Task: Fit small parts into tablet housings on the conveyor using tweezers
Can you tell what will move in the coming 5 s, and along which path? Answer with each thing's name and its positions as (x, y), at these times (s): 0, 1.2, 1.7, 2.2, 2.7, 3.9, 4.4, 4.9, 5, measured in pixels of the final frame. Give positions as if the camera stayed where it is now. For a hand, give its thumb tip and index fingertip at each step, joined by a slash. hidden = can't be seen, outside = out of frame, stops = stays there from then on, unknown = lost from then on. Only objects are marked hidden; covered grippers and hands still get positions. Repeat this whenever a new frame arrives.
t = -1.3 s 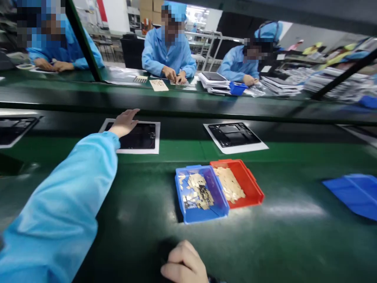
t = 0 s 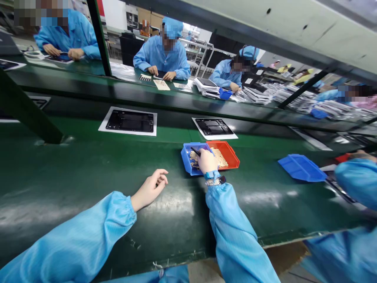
black tweezers: (196, 151) hidden (199, 182) (208, 172) (234, 163) hidden (204, 196) (202, 188) (196, 194)
small flex part: hidden (189, 169) (186, 172) (190, 175) (185, 176) (186, 176) hidden hidden hidden
left hand: (164, 182)/(167, 174) (182, 172)/(183, 169) (185, 174)/(186, 177) (186, 176)/(186, 179) (182, 173)/(180, 180) (182, 173)/(184, 176) (216, 146)/(215, 149) (198, 161)/(200, 166) (192, 183)/(191, 187)
right hand: (195, 153)/(196, 150) (196, 168)/(194, 166) (189, 175)/(187, 173) (201, 166)/(197, 169) (230, 161)/(226, 159) (188, 179)/(186, 179) (216, 222)/(191, 207) (197, 206)/(184, 174) (188, 211)/(178, 174)

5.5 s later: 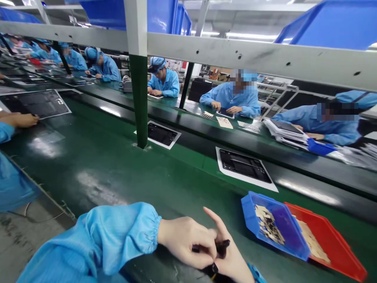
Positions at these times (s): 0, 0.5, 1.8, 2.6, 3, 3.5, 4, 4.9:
black tweezers: (219, 246) (226, 234) (216, 233) (223, 235) (223, 234) (223, 234) (223, 233) (224, 231)
small flex part: hidden (191, 226) (191, 233) (205, 242) (206, 241) (205, 242) (206, 241) (205, 238)
left hand: (209, 262)/(208, 259) (189, 216)/(187, 219) (186, 207)/(184, 213) (188, 238)/(183, 237) (189, 238)/(182, 237) (188, 238)/(182, 237) (189, 237)/(182, 237) (189, 234)/(183, 234)
right hand: (204, 260)/(204, 210) (220, 227)/(215, 223) (215, 227)/(211, 227) (223, 226)/(215, 232) (223, 226)/(216, 231) (223, 226)/(215, 231) (223, 225)/(217, 231) (222, 223)/(217, 228)

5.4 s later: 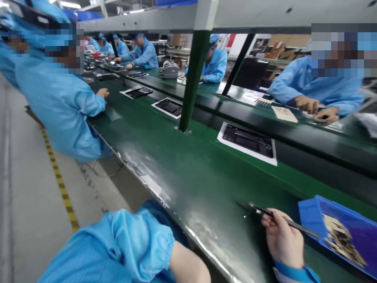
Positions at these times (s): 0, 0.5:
black tweezers: (284, 221) (276, 218)
small flex part: (248, 210) (242, 201)
right hand: (272, 210)/(269, 209) (261, 209)/(261, 209)

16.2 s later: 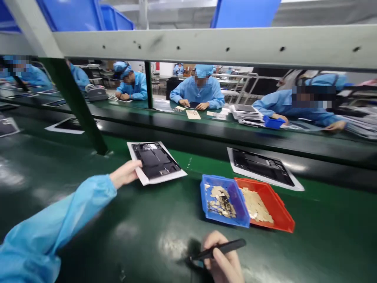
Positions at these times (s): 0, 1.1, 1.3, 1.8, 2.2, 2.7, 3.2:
black tweezers: (218, 249) outside (136, 222) (141, 209) (136, 211) stops
small flex part: hidden outside (119, 228) (126, 214) (120, 217) (117, 219) (117, 218)
black tablet housing on white sheet: (156, 160) (114, 266) (118, 263) (116, 252) (116, 241) stops
left hand: (146, 163)/(147, 161) outside (117, 218)/(119, 218) (116, 215)/(116, 219) (105, 214)/(103, 218) stops
right hand: (216, 245)/(208, 250) (129, 268)/(122, 281) (136, 212)/(134, 221) (139, 203)/(136, 208) (126, 209)/(126, 215) (125, 210)/(125, 218) (125, 211)/(124, 217)

